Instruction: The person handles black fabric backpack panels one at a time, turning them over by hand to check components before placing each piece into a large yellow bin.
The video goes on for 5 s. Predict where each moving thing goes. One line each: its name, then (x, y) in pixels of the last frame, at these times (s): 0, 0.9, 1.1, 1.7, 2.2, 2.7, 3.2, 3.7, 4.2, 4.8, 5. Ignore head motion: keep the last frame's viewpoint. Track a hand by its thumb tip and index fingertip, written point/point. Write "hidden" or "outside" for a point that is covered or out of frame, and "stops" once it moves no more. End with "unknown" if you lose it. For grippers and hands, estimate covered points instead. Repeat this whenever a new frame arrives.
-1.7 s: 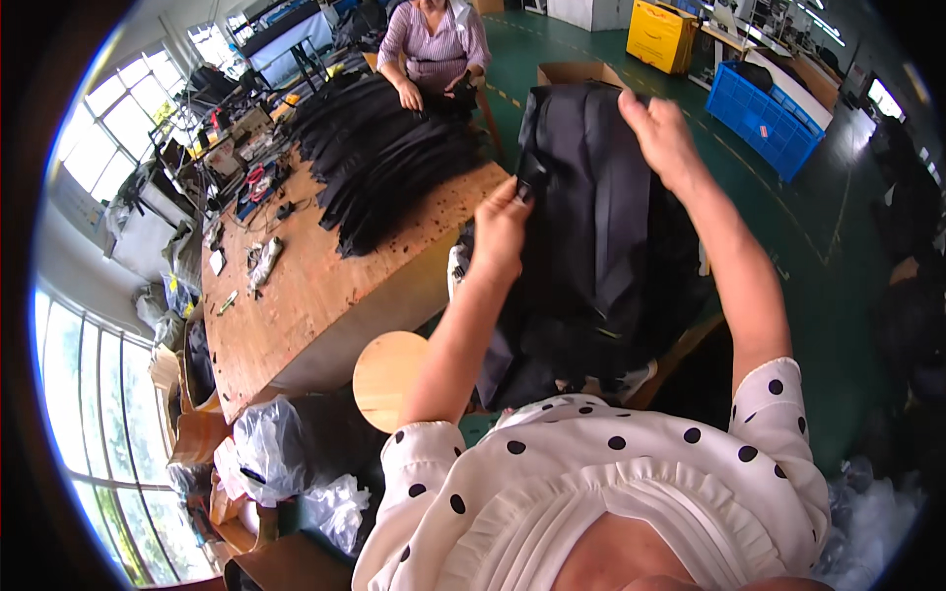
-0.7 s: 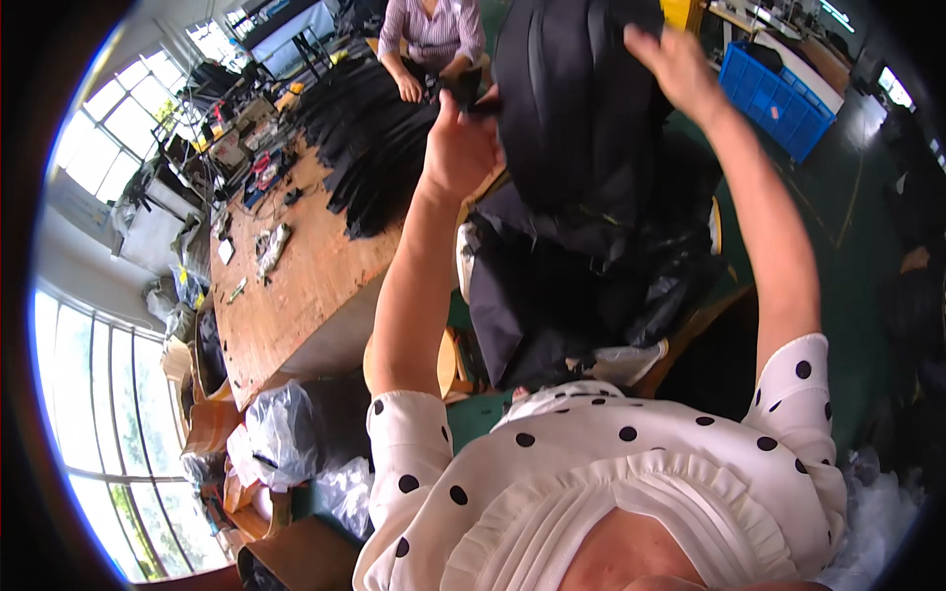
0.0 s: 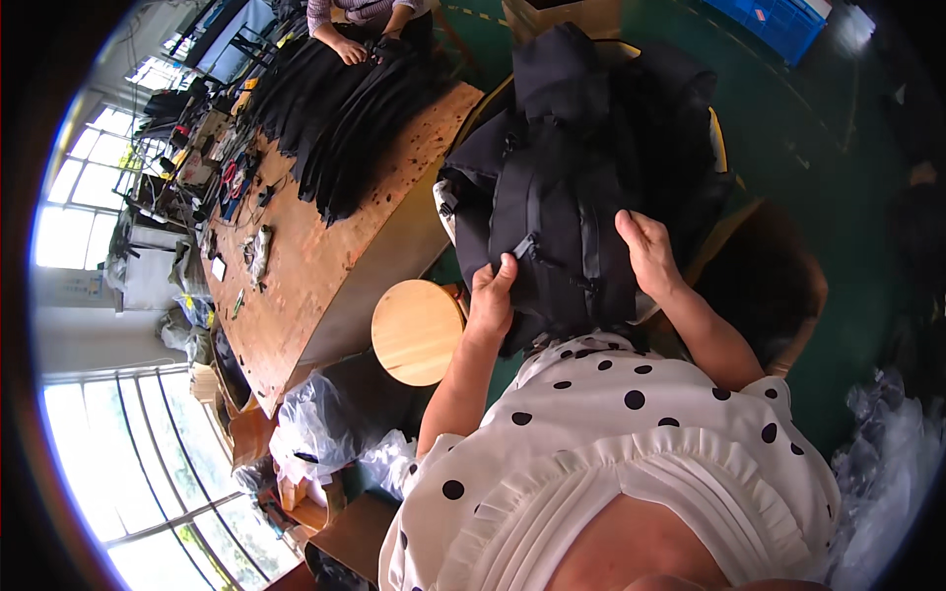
black fabric backpack panel: (562, 207) (571, 225) (578, 236) (564, 208) (566, 196) (612, 227) (564, 185) (611, 162) (500, 112) (517, 173) (513, 186)
left hand: (516, 253)/(536, 260) (518, 247)/(533, 249) (514, 282)/(530, 282) (524, 252)/(525, 222) (541, 230)/(547, 201) (611, 362)/(610, 356) (497, 200)/(515, 177) (559, 139)/(577, 121) (356, 85)/(394, 46) (409, 216)/(432, 189) (410, 235)/(436, 210)
right hand: (617, 214)/(630, 243) (623, 249)/(641, 275) (645, 279)/(662, 302) (652, 130)/(642, 119) (601, 255)/(615, 244) (601, 138)/(613, 140) (698, 136)/(692, 144) (645, 192)/(677, 198) (629, 195)/(638, 191) (534, 194)/(555, 175) (529, 197)/(550, 185)

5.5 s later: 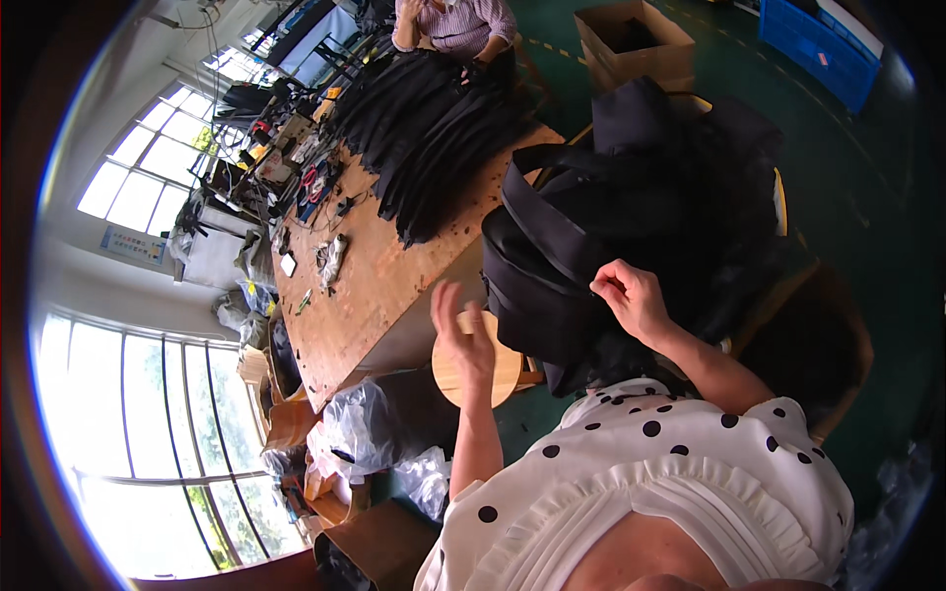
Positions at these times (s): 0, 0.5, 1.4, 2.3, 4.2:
black fabric backpack panel: (584, 251) (625, 249) (607, 260) (907, 276) (770, 368)
left hand: (471, 307)/(454, 293) (590, 293)/(575, 258) (515, 233)/(485, 191) (688, 212)/(648, 119) (616, 290)/(618, 252)
right hand: (591, 282)/(601, 281) (594, 309)/(610, 308) (663, 289)/(675, 285) unknown

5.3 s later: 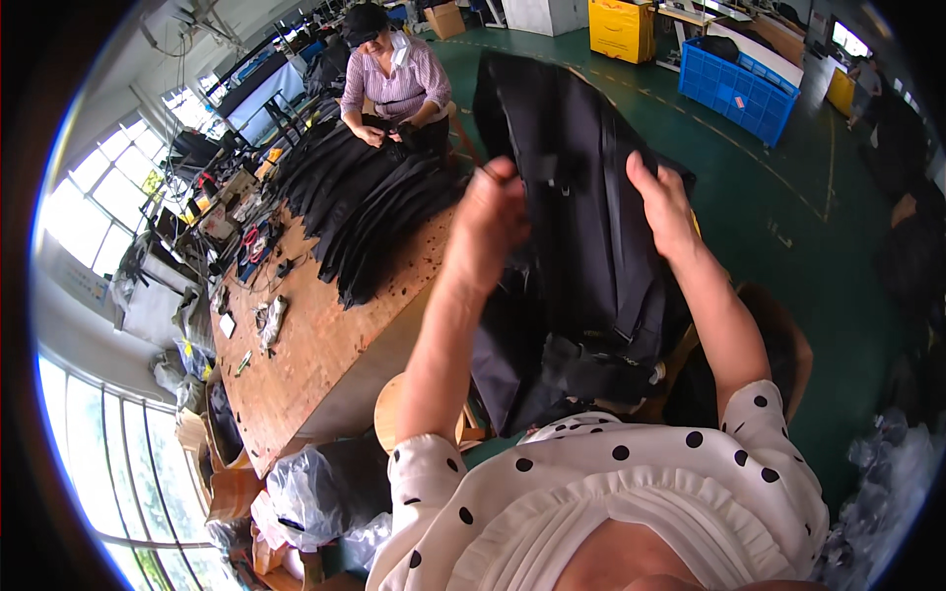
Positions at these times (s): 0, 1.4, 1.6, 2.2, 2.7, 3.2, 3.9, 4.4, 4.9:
black fabric backpack panel: (584, 222) (592, 243) (592, 253) (615, 248) (576, 169) (611, 294) (622, 329) (623, 334) (615, 328)
left hand: (487, 167)/(515, 164) (558, 276)/(569, 271) (477, 216)/(540, 217) (575, 94)/(575, 95) (486, 273)/(509, 223) (580, 346)/(589, 347) (560, 337)/(604, 364) (605, 339)/(614, 332) (594, 357)/(605, 330)
right hand: (630, 151)/(628, 180) (616, 123)/(615, 141) (632, 195)/(642, 215) (640, 102)/(621, 119) (607, 224)/(642, 242) (650, 319)/(635, 346) (657, 377)/(647, 377) (654, 412)/(645, 400) (652, 416)/(646, 412)

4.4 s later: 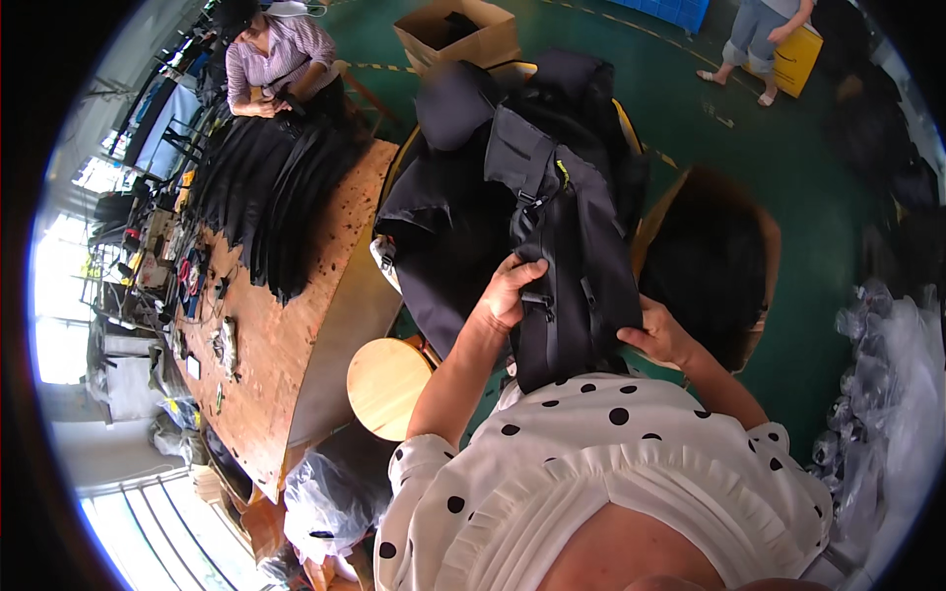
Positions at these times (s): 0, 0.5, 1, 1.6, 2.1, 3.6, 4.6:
black fabric backpack panel: (565, 251) (554, 246) (547, 240) (550, 242) (549, 236) (535, 224) (500, 189)
left hand: (546, 261)/(555, 250) (536, 286)/(542, 252) (525, 283)/(540, 241) (511, 280)/(539, 258) (561, 339)/(569, 311) (566, 269)/(578, 259) (474, 167)/(521, 154)
right hand: (621, 330)/(608, 318) (622, 332)/(615, 328) (590, 256)/(589, 223) (580, 299)/(588, 274) (594, 292)/(594, 282) (598, 222)/(589, 221) (554, 249)/(560, 250)

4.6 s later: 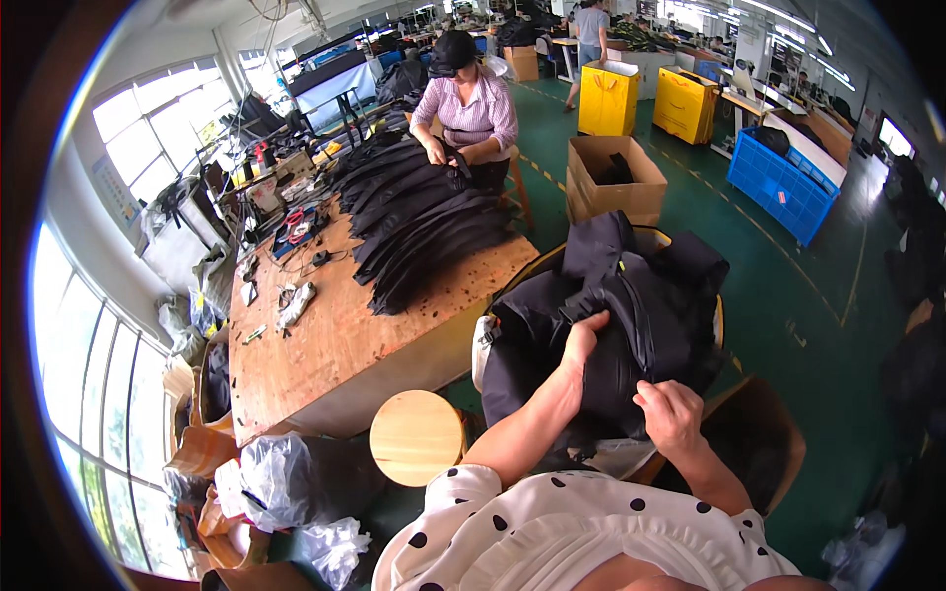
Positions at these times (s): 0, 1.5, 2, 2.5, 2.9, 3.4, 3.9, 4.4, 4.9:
black fabric backpack panel: (621, 332) (641, 342) (647, 336) (638, 359) (634, 365) (623, 384) (654, 363) (851, 318) (729, 463)
left hand: (608, 307)/(643, 314) (578, 344)/(573, 371) (653, 383)/(658, 336) (597, 406)/(593, 385) (588, 411)/(584, 359) (575, 417)/(591, 372) (600, 391)/(616, 355) (607, 362)/(620, 330) (558, 424)/(563, 407)
right hand: (639, 392)/(644, 393) (710, 349)/(702, 357) (659, 366)/(665, 364) (705, 330)/(710, 339) (584, 387)/(597, 391) (668, 310)/(678, 316) (633, 375)/(637, 331) unknown

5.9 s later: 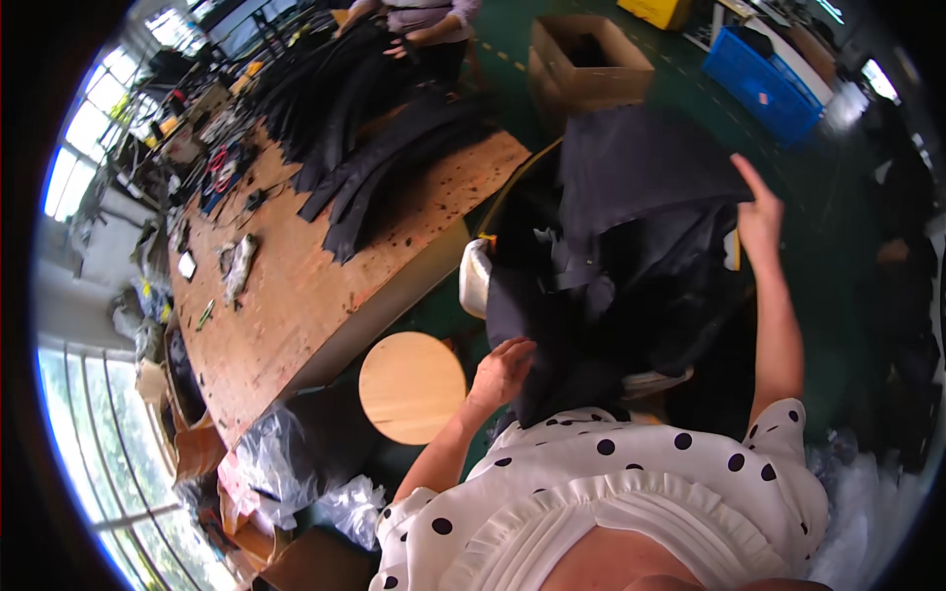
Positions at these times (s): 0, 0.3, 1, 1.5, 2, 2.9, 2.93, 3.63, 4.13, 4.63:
black fabric backpack panel: (643, 222) (710, 196) (680, 243) (693, 236) (706, 224) (657, 237) (661, 239) (668, 285) (654, 281) (694, 290)
left hand: (528, 358)/(531, 342) (651, 368)/(669, 340) (588, 146)/(638, 146) (630, 255)/(625, 262) (659, 240)/(648, 242) (599, 151)/(622, 170) (584, 137)/(608, 154) (671, 282)/(673, 316) (613, 206)/(640, 246) (597, 235)/(616, 254)
right hand: (751, 199)/(739, 149) (820, 239)/(837, 171) (718, 306)/(718, 245) (774, 128)/(758, 117) (794, 93)/(776, 88) (721, 251)/(713, 252) (728, 246)/(720, 253) (717, 225)/(702, 242) (699, 298)/(737, 242) (755, 236)/(734, 244)

